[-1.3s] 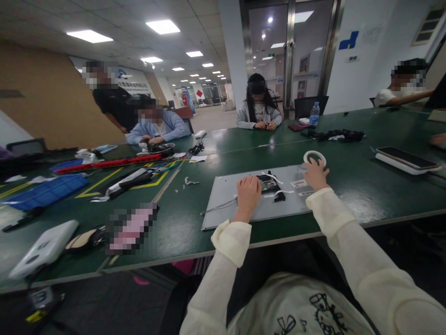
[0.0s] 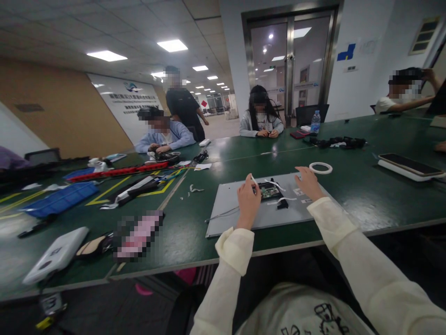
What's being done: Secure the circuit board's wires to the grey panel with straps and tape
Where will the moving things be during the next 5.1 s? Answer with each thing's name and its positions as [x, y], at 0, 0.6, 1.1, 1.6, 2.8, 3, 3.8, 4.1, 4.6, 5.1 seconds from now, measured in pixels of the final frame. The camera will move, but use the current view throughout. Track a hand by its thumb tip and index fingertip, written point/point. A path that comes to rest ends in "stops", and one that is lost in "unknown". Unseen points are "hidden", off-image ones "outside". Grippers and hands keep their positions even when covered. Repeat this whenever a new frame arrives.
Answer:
white tape strip: [254, 182] [243, 190] [241, 190] [240, 191] [246, 187] [248, 187] [243, 196] [241, 197] [243, 198] [245, 199]
left hand: [256, 187]/[252, 175] [243, 191]/[237, 185] [242, 191]/[241, 189] [240, 189]/[235, 185] [232, 187]/[219, 178] [236, 194]/[239, 187] [235, 200]/[240, 194] [233, 198]/[236, 189] stops
right hand: [297, 176]/[295, 167] [275, 186]/[267, 178] [252, 198]/[248, 199] [254, 200]/[248, 201] [253, 190]/[250, 196] [252, 189]/[251, 194] [246, 196]/[244, 198] [244, 199]/[242, 201] [246, 200]/[245, 200] [247, 198]/[246, 200]

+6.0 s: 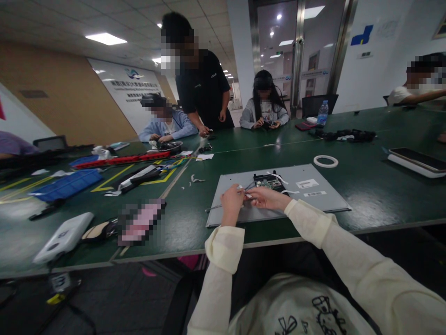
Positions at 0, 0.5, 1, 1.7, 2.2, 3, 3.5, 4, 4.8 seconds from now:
left hand: [243, 191]/[241, 188] [245, 194]/[242, 187] [254, 198]/[242, 185] [248, 189]/[244, 188] [245, 191]/[243, 186] [243, 189]/[241, 184] [243, 189]/[241, 184] [244, 189]/[242, 183] [240, 184]/[237, 178]
right hand: [247, 192]/[245, 194] [249, 195]/[247, 203] [253, 209]/[250, 214] [291, 182]/[286, 182] [289, 189]/[286, 189] [291, 186]/[288, 187] [326, 166]/[321, 167] [304, 167]/[299, 163] [291, 186]/[289, 178]

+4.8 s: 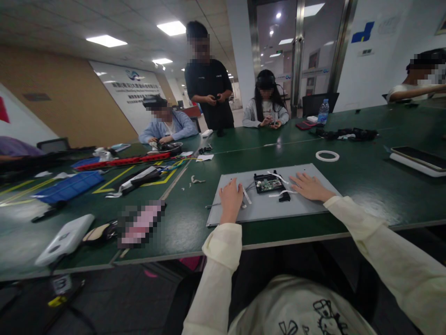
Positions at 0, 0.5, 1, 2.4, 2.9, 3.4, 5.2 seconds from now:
white tape roll: [327, 156] [324, 155] [316, 149] stops
grey panel: [275, 194] [275, 194] [275, 194] [303, 204] [325, 199] [345, 179] [346, 167]
left hand: [241, 184]/[237, 179] [242, 187]/[239, 182] [242, 187]/[239, 182] [257, 230]/[256, 204] [270, 206]/[266, 186] [267, 206]/[264, 190] unknown

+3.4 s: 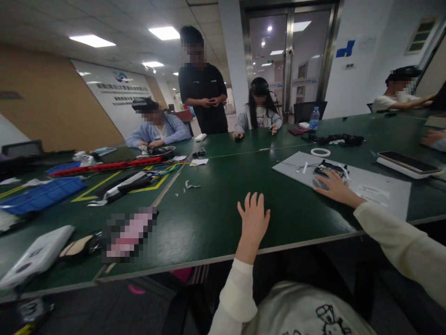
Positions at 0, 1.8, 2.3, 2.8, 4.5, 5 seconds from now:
grey panel: [340, 182] [336, 173] stops
circuit board in black frame with wires: [330, 172] [330, 172] [330, 172] [330, 172] [323, 161] [320, 162]

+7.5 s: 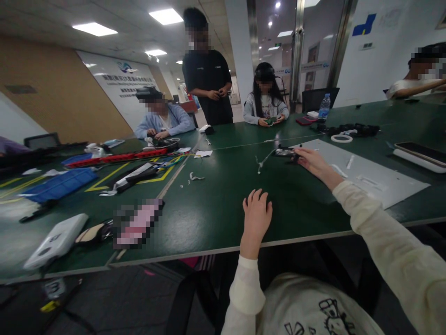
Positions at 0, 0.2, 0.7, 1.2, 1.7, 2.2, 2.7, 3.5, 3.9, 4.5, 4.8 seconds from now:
circuit board in black frame with wires: [288, 153] [265, 176] [264, 169] [272, 157] [267, 165] [265, 172] [265, 178] stops
left hand: [269, 203]/[269, 194] [264, 198]/[267, 191] [253, 192]/[256, 187] [220, 174]/[226, 174] [242, 184]/[239, 184] [229, 178]/[229, 183] [228, 173]/[227, 186] [222, 177]/[223, 174] [207, 168]/[205, 177] unknown
right hand: [296, 152]/[296, 150] [273, 173]/[271, 171] [273, 169]/[271, 167] [283, 160]/[281, 157] [279, 167]/[276, 164] [274, 173]/[272, 171] [270, 178]/[268, 177] [269, 182]/[266, 178] [269, 182]/[265, 178] [268, 182]/[264, 178] [270, 182]/[267, 173]

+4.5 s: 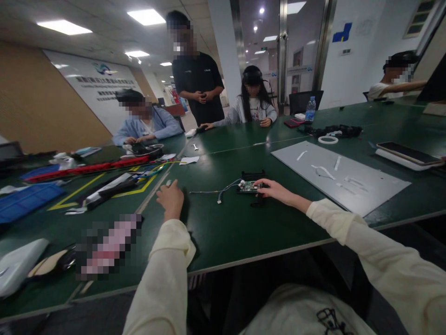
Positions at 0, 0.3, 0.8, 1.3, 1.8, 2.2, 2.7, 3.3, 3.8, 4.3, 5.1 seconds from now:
white tape strip: [302, 154] [302, 154] [302, 154] [302, 154] [302, 154] [302, 154] [302, 154] [302, 154] [300, 158] [295, 150] [285, 136]
white tape strip: [324, 170] [324, 170] [320, 164] [315, 157] [311, 151] [243, 163] [219, 196] [227, 196] stops
right hand: [258, 191]/[254, 186] [261, 190]/[257, 180] [309, 161]/[312, 157] unknown

